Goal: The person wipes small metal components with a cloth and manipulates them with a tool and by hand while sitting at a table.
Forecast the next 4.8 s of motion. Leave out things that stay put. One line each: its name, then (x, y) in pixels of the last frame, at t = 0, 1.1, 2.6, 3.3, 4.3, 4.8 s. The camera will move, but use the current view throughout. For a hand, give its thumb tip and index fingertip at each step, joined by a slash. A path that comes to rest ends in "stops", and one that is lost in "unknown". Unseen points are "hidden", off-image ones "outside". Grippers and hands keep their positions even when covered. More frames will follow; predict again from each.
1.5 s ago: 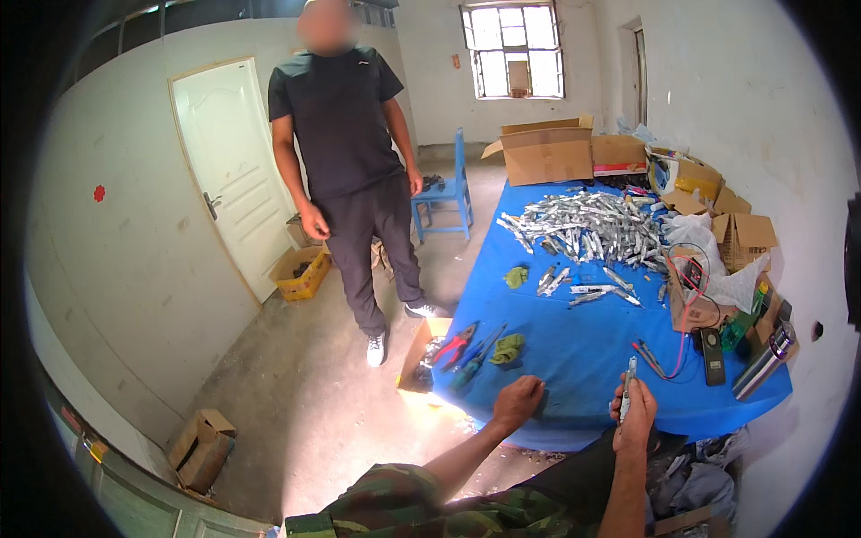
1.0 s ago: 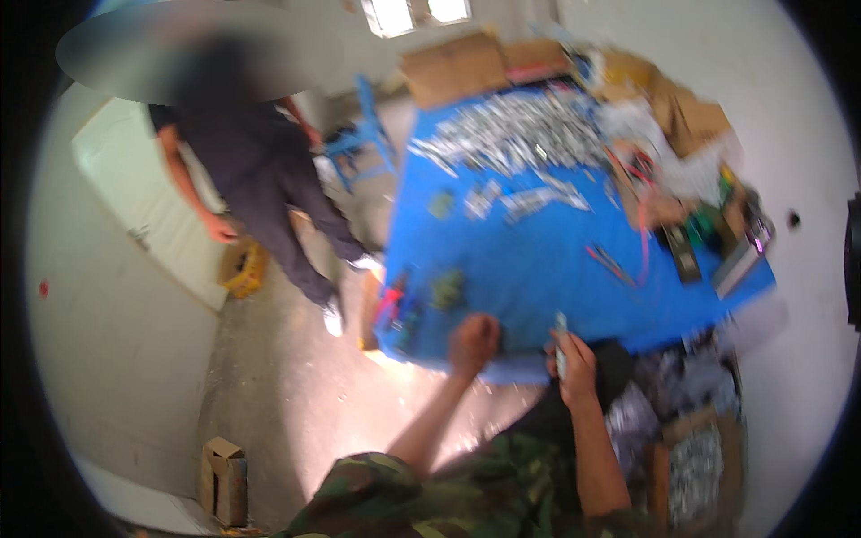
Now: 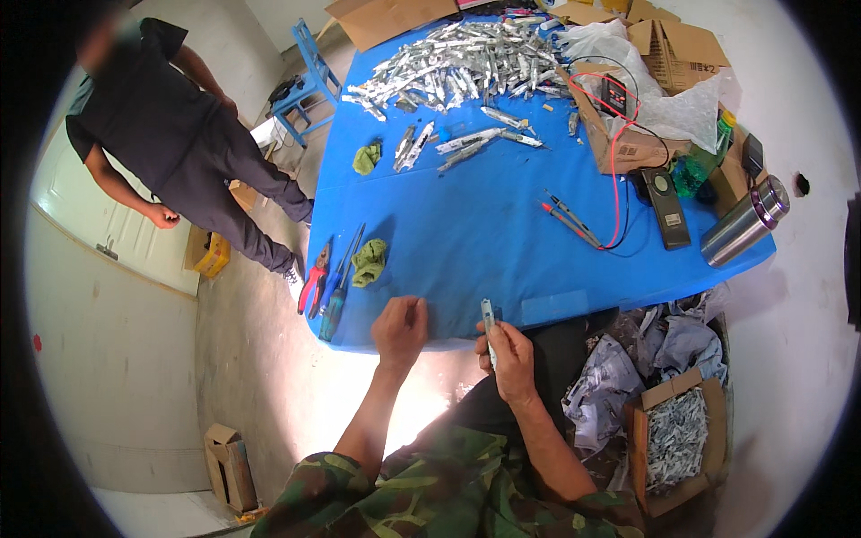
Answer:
slim silver metal component: (490, 334) (479, 336) (470, 338) (467, 341) (475, 329) (478, 326)
left hand: (421, 302)/(417, 303) (439, 341)/(434, 331) (454, 333)/(449, 318) (456, 328)/(458, 317) (383, 308)/(374, 298) (343, 316)/(328, 305)
right hand: (492, 328)/(478, 329) (482, 340)/(468, 325) (475, 345)/(457, 338) (469, 351)/(457, 345) (482, 340)/(465, 344) (485, 337)/(470, 345)

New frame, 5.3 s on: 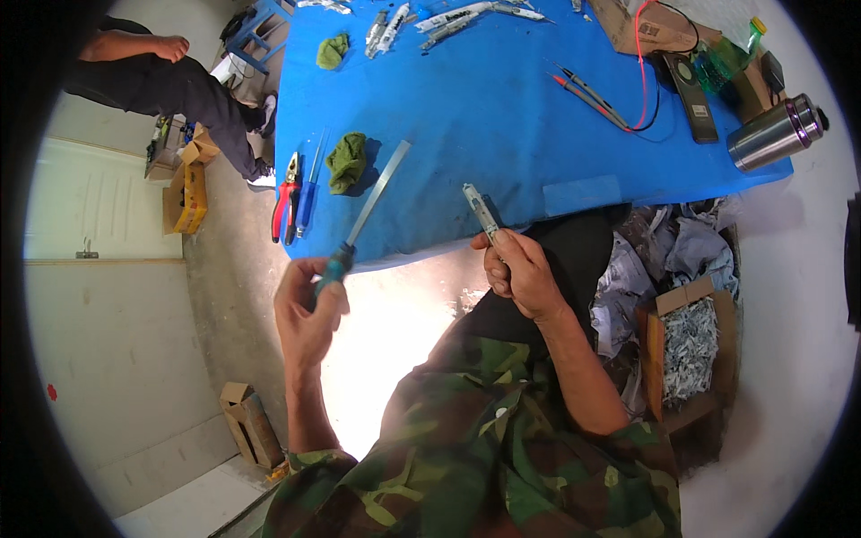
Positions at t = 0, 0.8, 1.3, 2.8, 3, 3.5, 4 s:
teal-handled screwdriver: (352, 238) (389, 274) stops
left hand: (336, 280)/(332, 267) (367, 306)/(368, 279) (360, 301)/(362, 270) (370, 289)/(368, 265) (371, 296)/(370, 271) stops

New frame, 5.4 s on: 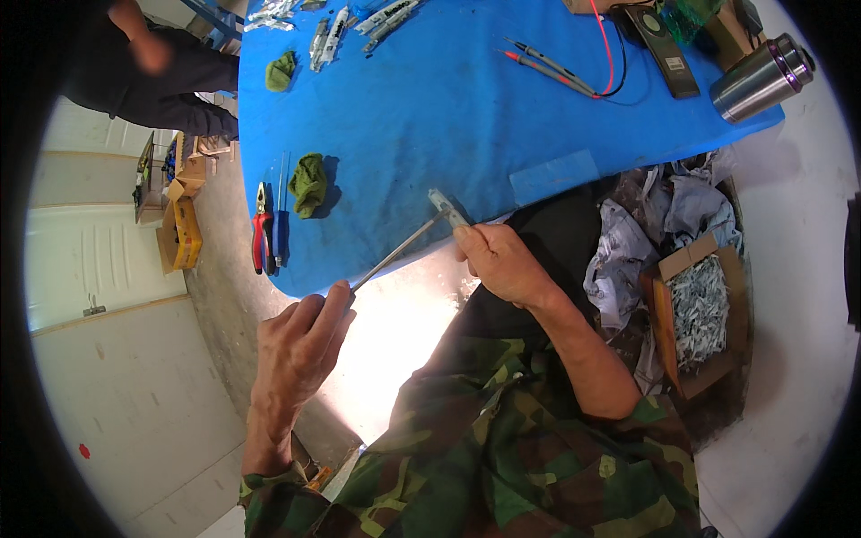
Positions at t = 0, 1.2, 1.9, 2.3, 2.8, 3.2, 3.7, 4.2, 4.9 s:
teal-handled screwdriver: (361, 282) (370, 290) (375, 302) (375, 303) (371, 294) (373, 301) (375, 305) (370, 297) (376, 303)
left hand: (346, 316)/(345, 287) (350, 326)/(356, 294) (355, 328)/(363, 306) (357, 328)/(367, 306) (354, 330)/(358, 300) (364, 335)/(362, 307) (355, 331)/(366, 313) (353, 331)/(358, 299) (358, 323)/(375, 312)
right hand: (457, 231)/(461, 261) (449, 241)/(472, 253) (449, 242)/(475, 252) (449, 239)/(473, 254) (447, 242)/(472, 251) stops

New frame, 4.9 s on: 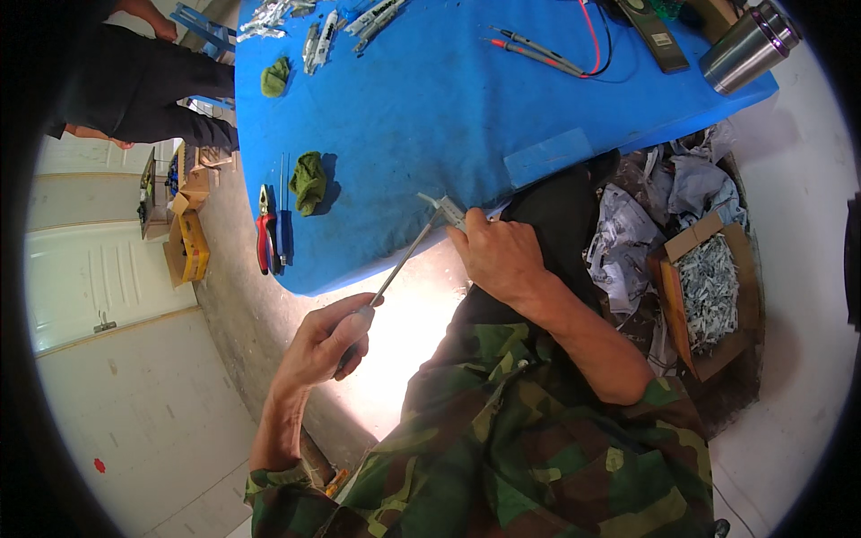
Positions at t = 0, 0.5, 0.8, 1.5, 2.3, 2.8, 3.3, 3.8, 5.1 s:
teal-handled screwdriver: (379, 293) (387, 297) (392, 299) (376, 290) (388, 295) (384, 286) (374, 284) (382, 283) (414, 277)
left hand: (362, 314)/(379, 303) (369, 311)/(390, 307) (373, 312)/(398, 307) (373, 314)/(365, 289) (385, 310)/(387, 318) (380, 308)/(373, 301) (368, 306)/(362, 300) (376, 306)/(370, 302) (411, 286)/(414, 297)

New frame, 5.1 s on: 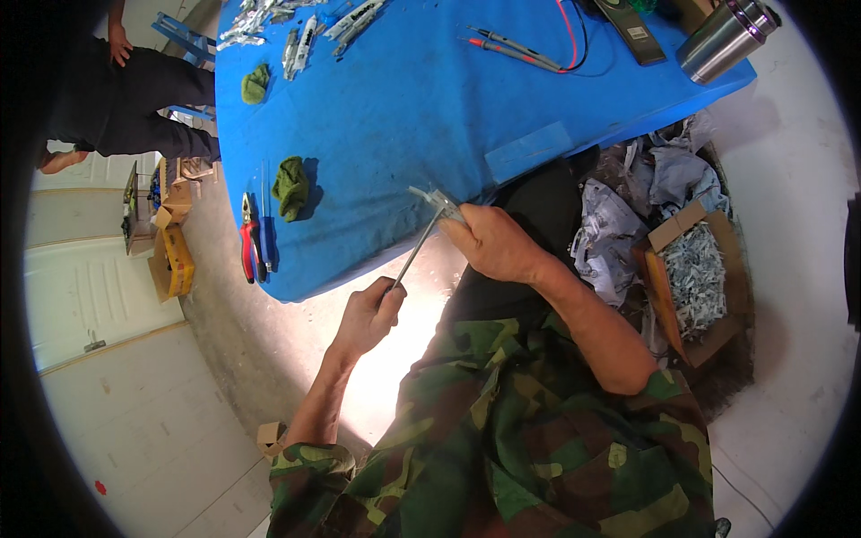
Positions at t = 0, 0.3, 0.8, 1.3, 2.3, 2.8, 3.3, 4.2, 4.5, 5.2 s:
slim silver metal component: (447, 206) (445, 201) (443, 212) (471, 206) (486, 206) (488, 210) (493, 211) (502, 202) (503, 208) (530, 195)
teal-handled screwdriver: (400, 278) (411, 269) (397, 291) (409, 304) (438, 307) (445, 307) (447, 300) (445, 307) (449, 310) (425, 329)
left hand: (398, 287)/(401, 299) (415, 280)/(415, 293) (399, 306)/(404, 314) (414, 329)/(417, 319) (437, 333)/(441, 324) (450, 333)/(452, 322) (448, 329)/(440, 309) (446, 330)/(449, 317) (451, 333)/(457, 321) (422, 354)/(422, 337)
right hand: (441, 223)/(462, 236) (440, 222)/(458, 237) (461, 215)/(447, 232) (476, 217)/(471, 199) (483, 216)/(488, 196) (480, 219)/(486, 204) (483, 218)/(498, 201) (495, 210)/(510, 196) (495, 215)/(508, 202) (536, 195)/(540, 180)

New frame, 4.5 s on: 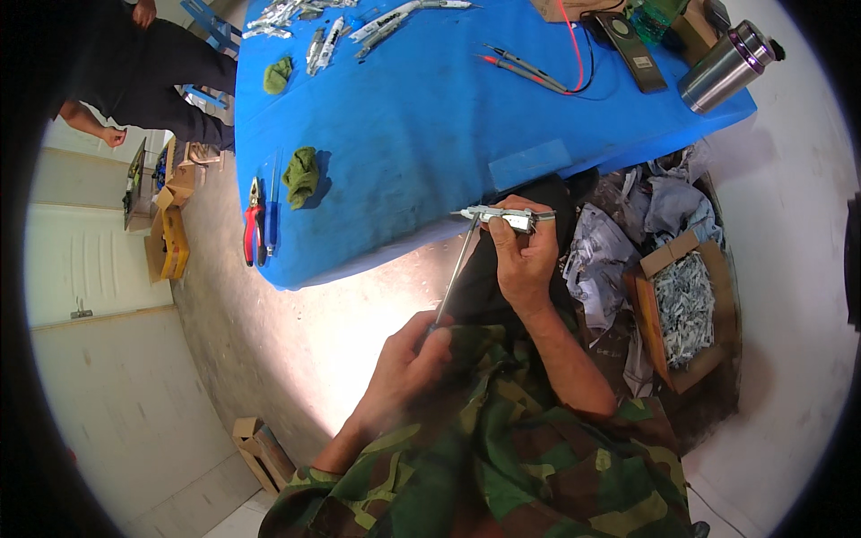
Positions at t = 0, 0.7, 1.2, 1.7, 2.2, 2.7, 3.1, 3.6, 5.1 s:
slim silver metal component: (502, 215) (528, 205) (508, 198) (475, 204) (473, 211) stops
teal-handled screwdriver: (441, 309) (416, 327) (299, 302) (377, 338) (410, 316) (419, 313) (412, 304) (415, 309) (416, 301)
left hand: (442, 331)/(448, 322) (411, 351)/(412, 336) (318, 321)/(309, 311) (381, 369)/(372, 343) (408, 353)/(400, 320) (410, 339)/(401, 307) (413, 333)/(408, 301) (414, 336)/(410, 304) (421, 330)/(408, 297)
right hand: (493, 221)/(507, 210) (534, 205)/(538, 193) (522, 186)/(517, 178) (490, 201)/(486, 192) (481, 210)/(478, 202) (484, 212)/(483, 203) (474, 214)/(480, 201) (466, 221)/(475, 208) (461, 215)/(462, 207)

